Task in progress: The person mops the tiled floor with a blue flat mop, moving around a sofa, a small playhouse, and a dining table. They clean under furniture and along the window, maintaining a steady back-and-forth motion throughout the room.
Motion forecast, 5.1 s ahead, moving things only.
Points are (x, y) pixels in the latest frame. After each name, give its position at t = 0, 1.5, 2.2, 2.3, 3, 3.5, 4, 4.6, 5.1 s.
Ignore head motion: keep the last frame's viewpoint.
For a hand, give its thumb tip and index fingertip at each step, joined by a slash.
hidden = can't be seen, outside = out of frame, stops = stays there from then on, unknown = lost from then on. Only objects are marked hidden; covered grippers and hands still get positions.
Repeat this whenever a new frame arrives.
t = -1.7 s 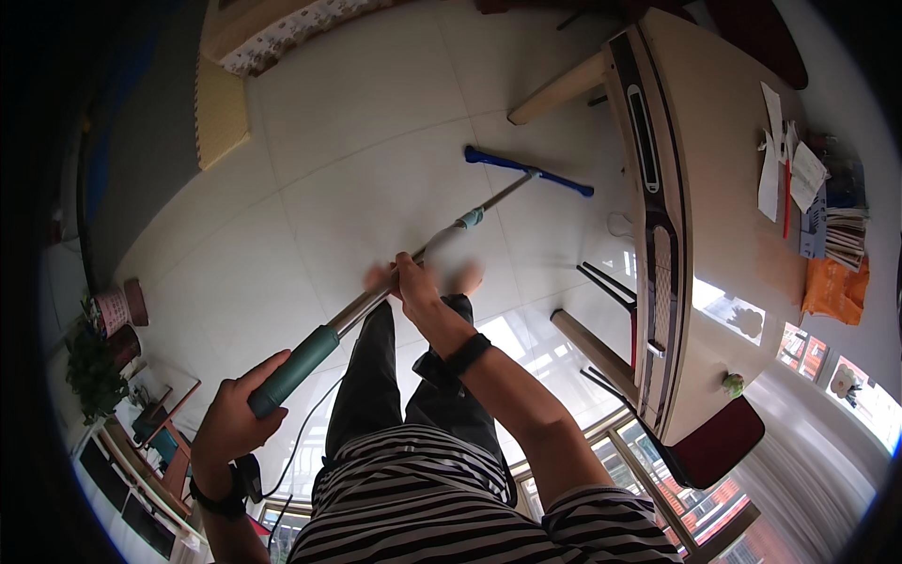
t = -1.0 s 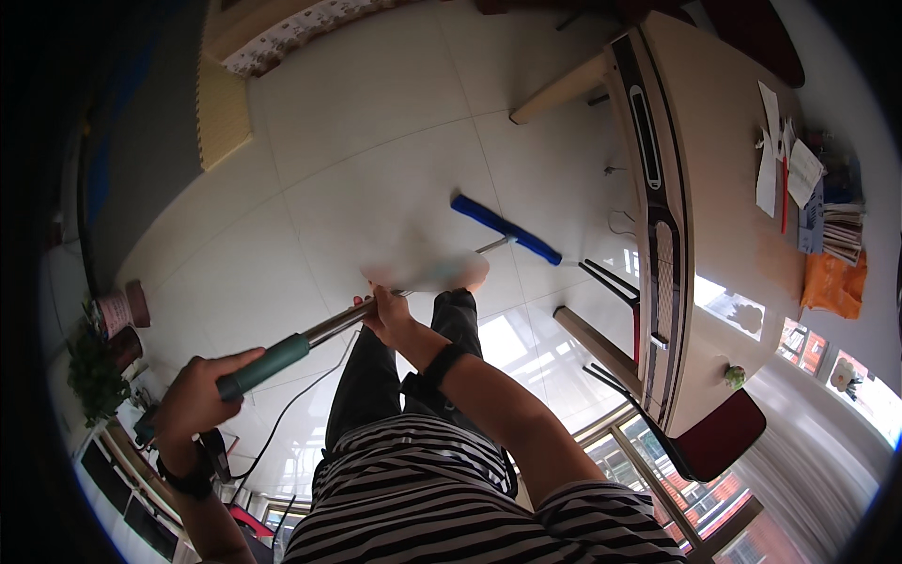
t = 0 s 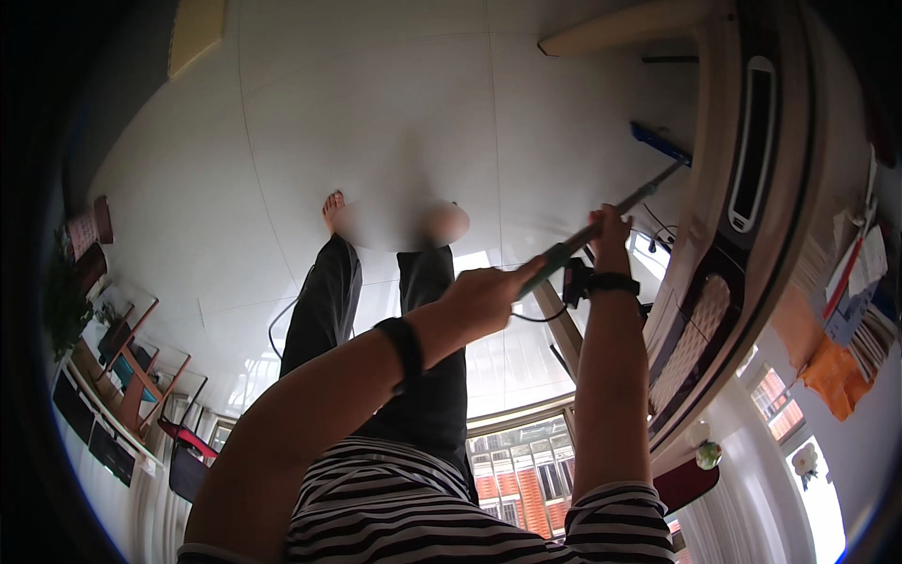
blue flat mop with metal pole and green grip: (623, 207) (404, 225) (222, 274) (217, 293) (462, 404) (379, 410) (219, 441) (323, 507) (496, 470)
left hand: (497, 301)/(537, 253) (225, 275)/(270, 248) unknown
right hand: (603, 203)/(616, 212) (459, 192)/(457, 193) (234, 220)/(228, 227) (223, 233)/(218, 240) (496, 299)/(489, 303) (413, 301)/(401, 300) (224, 337)/(225, 337) (316, 385)/(317, 381) (507, 366)/(505, 360)

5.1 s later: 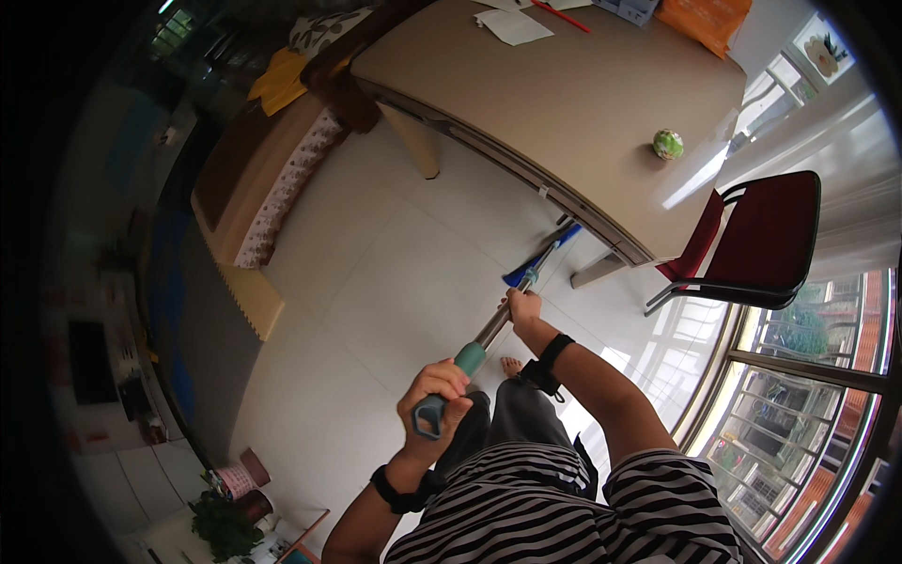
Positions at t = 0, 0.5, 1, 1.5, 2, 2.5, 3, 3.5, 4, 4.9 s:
blue flat mop with metal pole and green grip: (500, 317) (543, 305) (478, 362) (401, 468) (429, 437) (523, 415) (526, 439) (556, 417) (555, 494) (637, 427)
left hand: (476, 400)/(455, 395) (528, 362)/(516, 365) (436, 438)/(426, 446) (390, 546)/(385, 552) (423, 536)/(414, 543) (564, 508)/(552, 516) (554, 549)/(549, 556) (606, 500)/(599, 513) outside (675, 502)/(673, 503)
right hand: (507, 291)/(510, 293) (547, 280)/(547, 283) (487, 331)/(484, 336) (403, 423)/(405, 426) (426, 380)/(430, 381) (503, 369)/(501, 372) (500, 392)/(501, 393) (527, 368)/(525, 372) (531, 439)/(529, 443) (605, 382)/(604, 383)

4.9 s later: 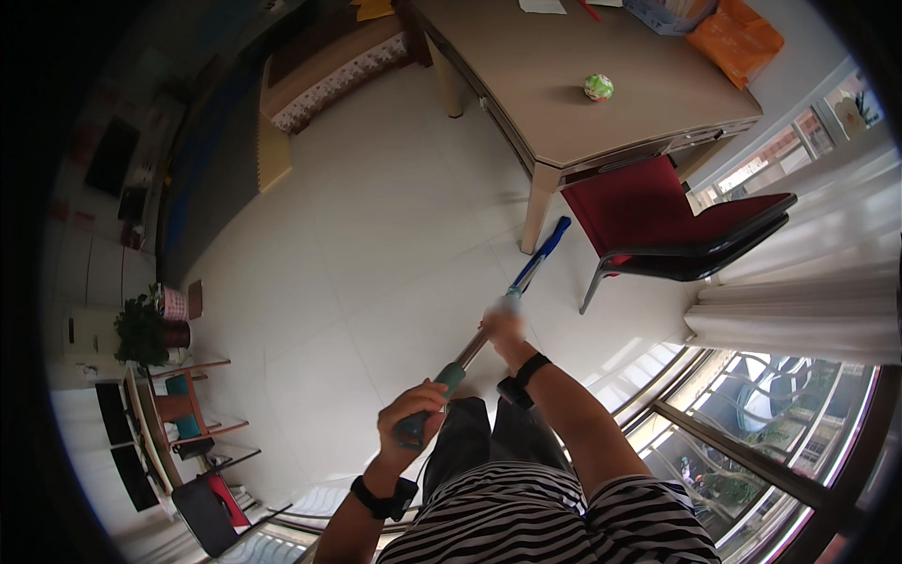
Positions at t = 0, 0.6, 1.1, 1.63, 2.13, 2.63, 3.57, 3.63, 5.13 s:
blue flat mop with metal pole and green grip: (476, 343) (521, 303) (528, 304) (517, 302) (465, 342) (371, 403) (482, 393) (466, 396) (538, 416)
left hand: (445, 412)/(439, 406) (471, 437)/(463, 428) (503, 372)/(487, 349) (461, 327)/(458, 314) (396, 379)/(403, 373) (321, 472)/(324, 471) (441, 440)/(427, 445) (416, 450)/(404, 456) (517, 527)/(495, 515)
right hand: (486, 312)/(485, 315) (508, 320)/(512, 320) (539, 279)/(540, 278) (545, 280)/(545, 281) (496, 317)/(495, 320) (394, 367)/(391, 374) (517, 354)/(515, 360) (500, 356)/(498, 362) (542, 366)/(538, 370)

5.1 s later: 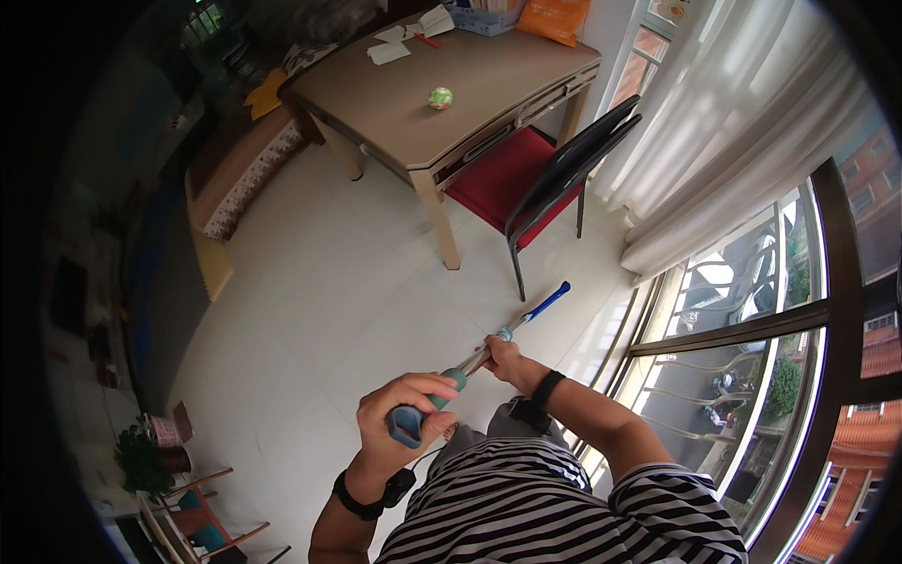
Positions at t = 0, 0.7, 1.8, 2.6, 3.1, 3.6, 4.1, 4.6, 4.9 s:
blue flat mop with metal pole and green grip: (479, 358) (571, 272) (601, 220) (656, 216) (629, 201) (632, 205) (632, 209) (654, 202) (667, 186)
left hand: (463, 419)/(433, 408) (622, 258)/(618, 262) (677, 213)/(665, 203) (731, 209)/(726, 200) (691, 160)/(684, 156) (663, 135)/(658, 148) (665, 151)/(663, 162) (698, 157)/(693, 159) (728, 164)/(721, 158)
right hand: (484, 336)/(484, 342) (538, 277)/(539, 279) (567, 252)/(564, 244) (615, 238)/(617, 243) (590, 231)/(590, 233) (594, 227)/(595, 234) (599, 230)/(601, 236) (623, 224)/(624, 228) (630, 206)/(629, 211)

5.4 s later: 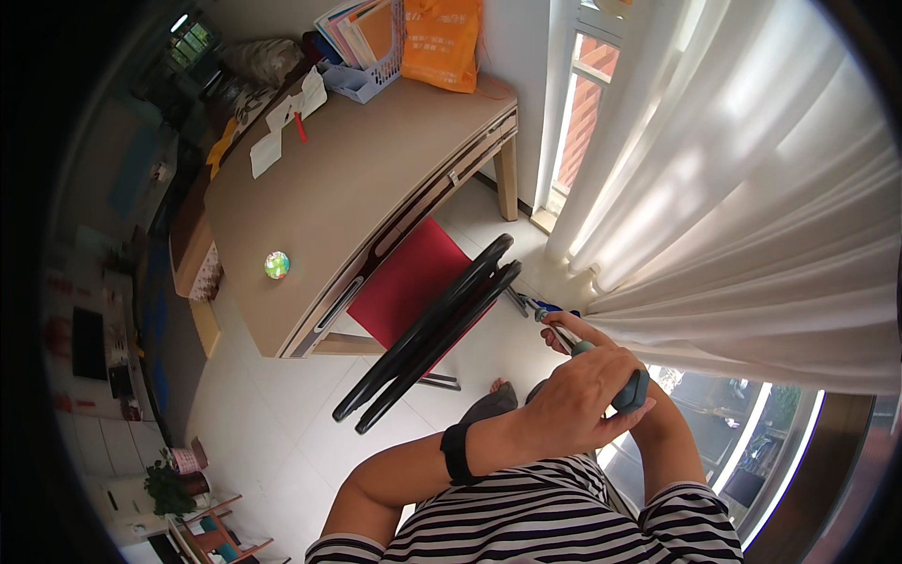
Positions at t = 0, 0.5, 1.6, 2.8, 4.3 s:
blue flat mop with metal pole and green grip: (565, 337) (567, 259) (526, 205) (495, 191) (500, 201)
left hand: (648, 400)/(636, 381) (654, 242)/(644, 244) (619, 154)/(603, 164) (560, 168)/(555, 173) (549, 183)/(550, 187)
right hand: (554, 318)/(558, 328) (548, 281)/(546, 279) (498, 226)/(502, 232) (479, 203)/(477, 210) (479, 214)/(483, 220)

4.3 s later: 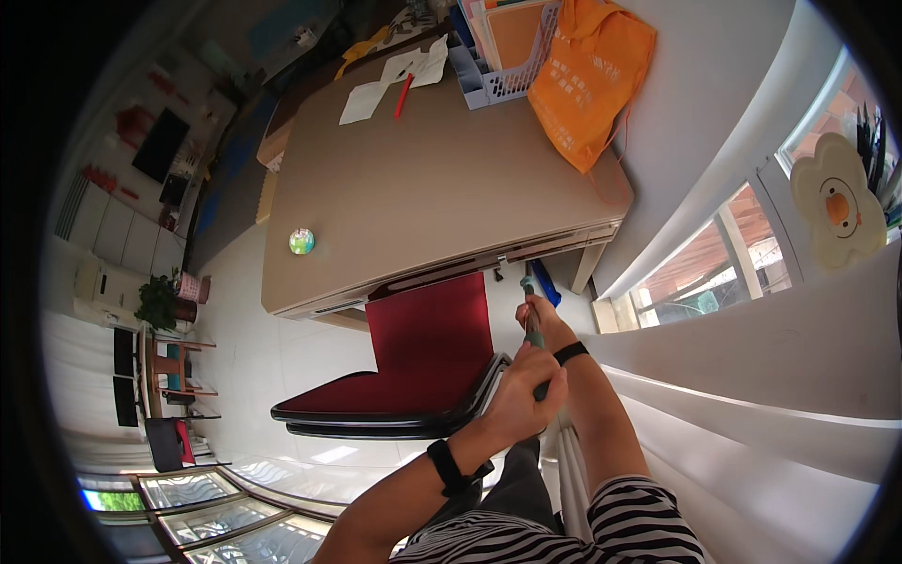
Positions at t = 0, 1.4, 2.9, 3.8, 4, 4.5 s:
blue flat mop with metal pole and green grip: (533, 317) (534, 363) (541, 397) (445, 457) (421, 454) (421, 454)
left hand: (557, 376)/(554, 381) (535, 450)/(516, 442) (519, 468)/(500, 468) (364, 479)/(357, 480) (322, 481)/(311, 478) (333, 519)/(329, 520)
right hand: (525, 294)/(526, 301) (533, 330)/(536, 334) (549, 359)/(551, 363) (489, 429)/(487, 429) (473, 426)/(475, 426) (464, 405)/(465, 407)

